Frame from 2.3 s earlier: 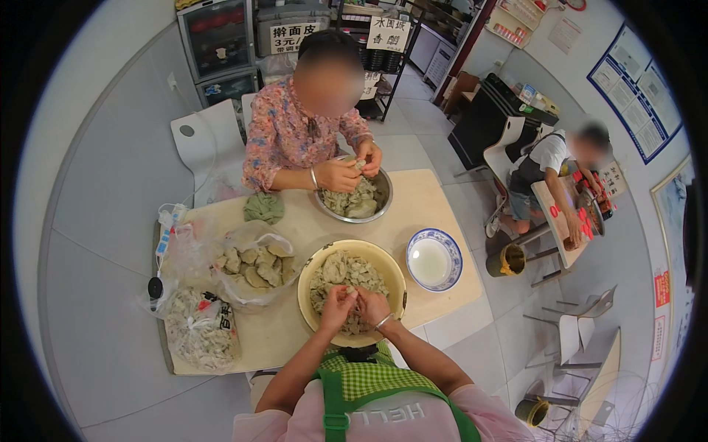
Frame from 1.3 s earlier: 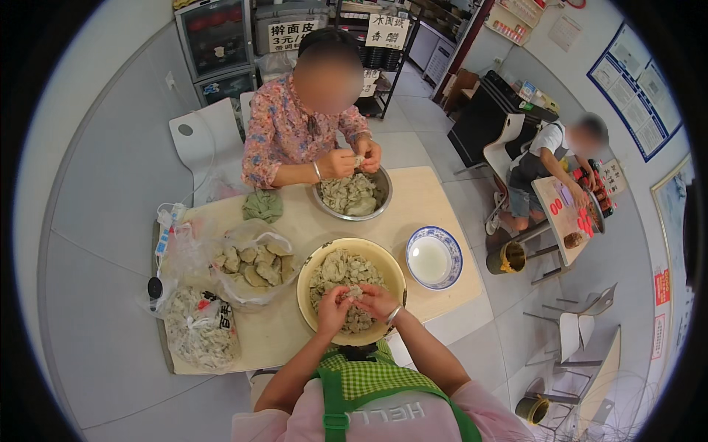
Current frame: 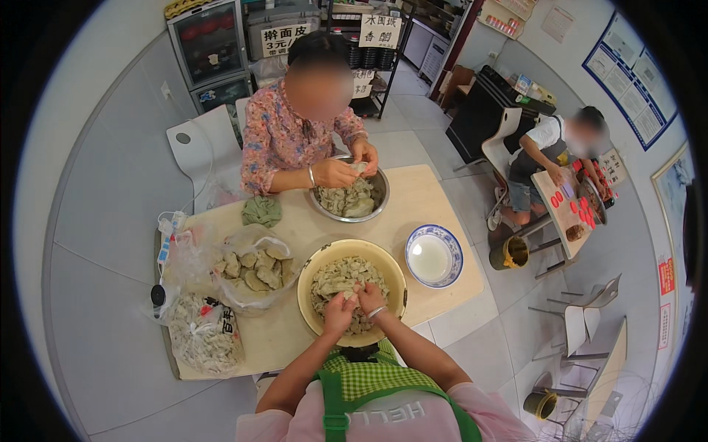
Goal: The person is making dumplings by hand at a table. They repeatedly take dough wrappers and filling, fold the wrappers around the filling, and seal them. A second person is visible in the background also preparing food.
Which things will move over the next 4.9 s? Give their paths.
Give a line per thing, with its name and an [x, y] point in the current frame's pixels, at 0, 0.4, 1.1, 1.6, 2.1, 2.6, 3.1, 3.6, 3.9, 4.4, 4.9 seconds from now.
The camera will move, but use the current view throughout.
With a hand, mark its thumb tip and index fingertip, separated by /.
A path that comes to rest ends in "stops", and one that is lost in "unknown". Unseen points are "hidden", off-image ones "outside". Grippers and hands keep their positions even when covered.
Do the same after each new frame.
small pale dough scrap: [350, 295] [365, 308] hidden hidden hidden hidden hidden hidden hidden hidden hidden
large spongy dough piece: [335, 284] [335, 284] [336, 292] [343, 295] [327, 298] [333, 296] [330, 304] [328, 295] [332, 293] [332, 294] [343, 299]
left hand: [354, 296]/[351, 302] [365, 305]/[358, 323] [347, 291]/[339, 280] [363, 292]/[357, 303] [338, 290]/[339, 303] [345, 296]/[343, 283] [346, 293]/[342, 283] [343, 288]/[341, 278] [344, 288]/[339, 277] [342, 287]/[339, 284] [347, 291]/[355, 286]
right hand: [354, 287]/[353, 287] [363, 274]/[362, 276] [349, 292]/[348, 277] [360, 281]/[358, 287] [374, 269]/[372, 274] [354, 289]/[355, 287] [371, 270]/[368, 270] [345, 298]/[343, 284] [352, 293]/[350, 281] [359, 280]/[360, 275] [351, 300]/[352, 285]

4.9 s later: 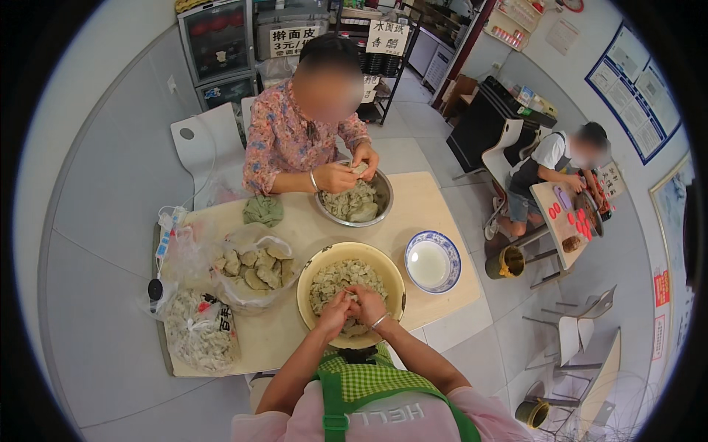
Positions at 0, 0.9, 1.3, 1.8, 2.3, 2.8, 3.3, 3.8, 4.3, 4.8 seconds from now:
left hand: [345, 294]/[353, 289] [344, 297]/[341, 294] [346, 293]/[336, 289] [349, 291]/[349, 299] [351, 292]/[344, 286] [350, 295]/[350, 310] [344, 294]/[349, 310] [334, 286]/[346, 293] [348, 292]/[351, 302] [348, 296]/[347, 299]
right hand: [349, 302]/[350, 287] [349, 302]/[352, 293] [351, 299]/[349, 283] [355, 295]/[354, 286] [357, 288]/[361, 279] [361, 284]/[360, 279] [349, 301]/[353, 296] [354, 294]/[358, 287] [351, 298]/[355, 293] [360, 290]/[357, 277]

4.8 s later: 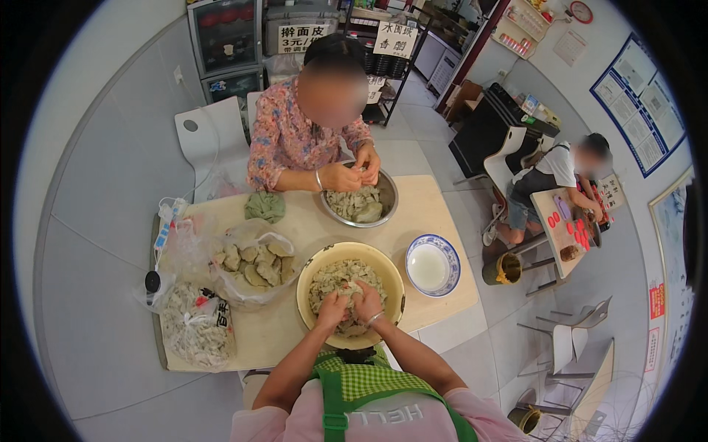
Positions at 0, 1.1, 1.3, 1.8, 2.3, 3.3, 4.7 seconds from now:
left hand: [346, 296]/[344, 300] [348, 292]/[348, 299] [340, 291]/[341, 297] [351, 296]/[347, 297] [345, 287]/[340, 298] [344, 290]/[342, 286] [349, 295]/[346, 292]
right hand: [358, 291]/[356, 278] [354, 275]/[353, 286] [371, 276]/[363, 281] [362, 280]/[359, 283] [347, 296]/[349, 296] [368, 285]/[364, 277] [357, 294]/[355, 285]

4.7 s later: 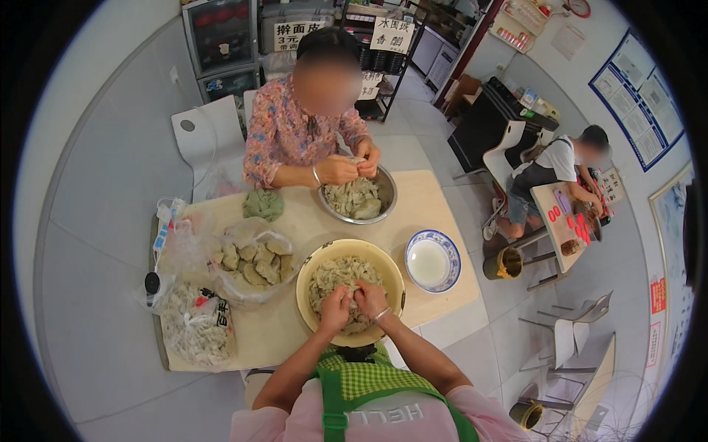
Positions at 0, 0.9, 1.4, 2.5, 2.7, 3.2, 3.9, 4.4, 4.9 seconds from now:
left hand: [351, 292]/[347, 289] [329, 287]/[324, 279] [337, 289]/[335, 285] [350, 292]/[340, 278] [347, 290]/[341, 281] [348, 292]/[345, 290] [344, 293]/[340, 291] [347, 324]/[342, 312] [346, 297]/[344, 294]
right hand: [358, 290]/[357, 281] [354, 289]/[348, 271] [343, 286]/[340, 281] [362, 287]/[354, 279] [355, 286]/[350, 276] [360, 279]/[361, 271] [366, 280]/[362, 268] [352, 322]/[358, 302] [356, 290]/[354, 284]

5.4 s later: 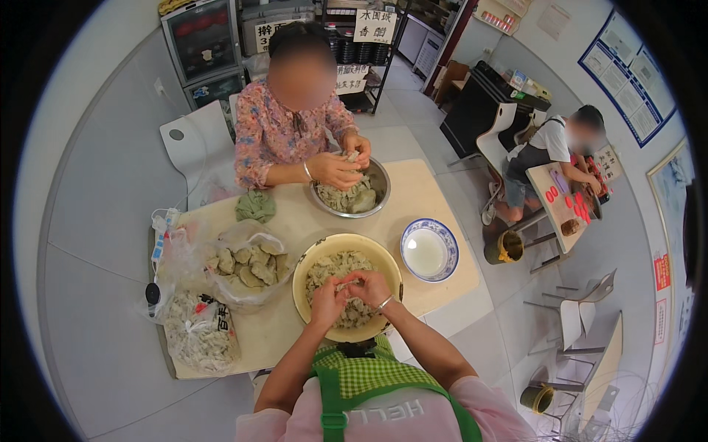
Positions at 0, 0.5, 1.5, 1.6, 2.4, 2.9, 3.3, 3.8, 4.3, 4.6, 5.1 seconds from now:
left hand: [341, 290]/[340, 287] [338, 279]/[336, 278] [333, 289]/[331, 289] [333, 290]/[331, 289] [340, 296]/[339, 296] [346, 299]/[345, 299] [328, 288]/[325, 278] [334, 280]/[331, 277] [345, 280]/[340, 283] [331, 276]/[347, 290] [346, 273]/[341, 291]
right hand: [350, 285]/[347, 280] [347, 279]/[342, 271] [362, 276]/[359, 273] [359, 280]/[353, 275] [343, 298]/[342, 290] [347, 301]/[346, 293] [364, 265]/[359, 254] [357, 268]/[356, 268] [348, 280]/[349, 282] [359, 273]/[357, 271] [348, 278]/[351, 270]

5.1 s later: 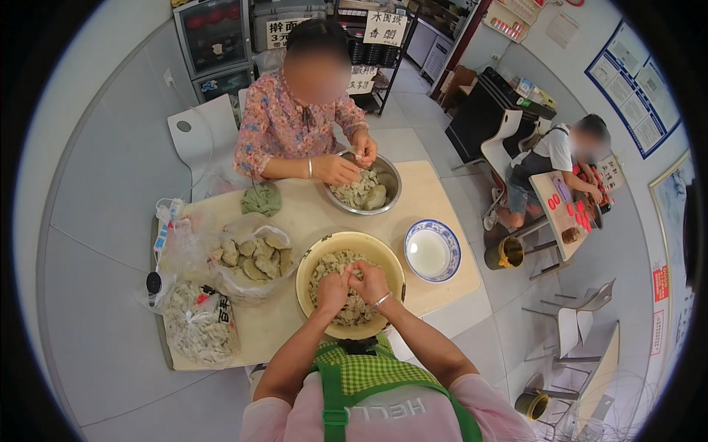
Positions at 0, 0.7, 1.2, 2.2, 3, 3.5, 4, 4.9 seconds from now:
left hand: [349, 269]/[343, 287] [347, 287]/[340, 264] [344, 312]/[339, 297] [355, 302]/[352, 290] [357, 293]/[353, 286] [357, 297]/[354, 292] [279, 248]/[279, 241] [380, 269]/[379, 258]
right hand: [351, 275]/[354, 266] [356, 281]/[356, 259] [365, 283]/[365, 267] [356, 291]/[355, 289] [358, 292]/[357, 282] [367, 279]/[365, 273] [364, 281]/[360, 266] [385, 265]/[384, 259]

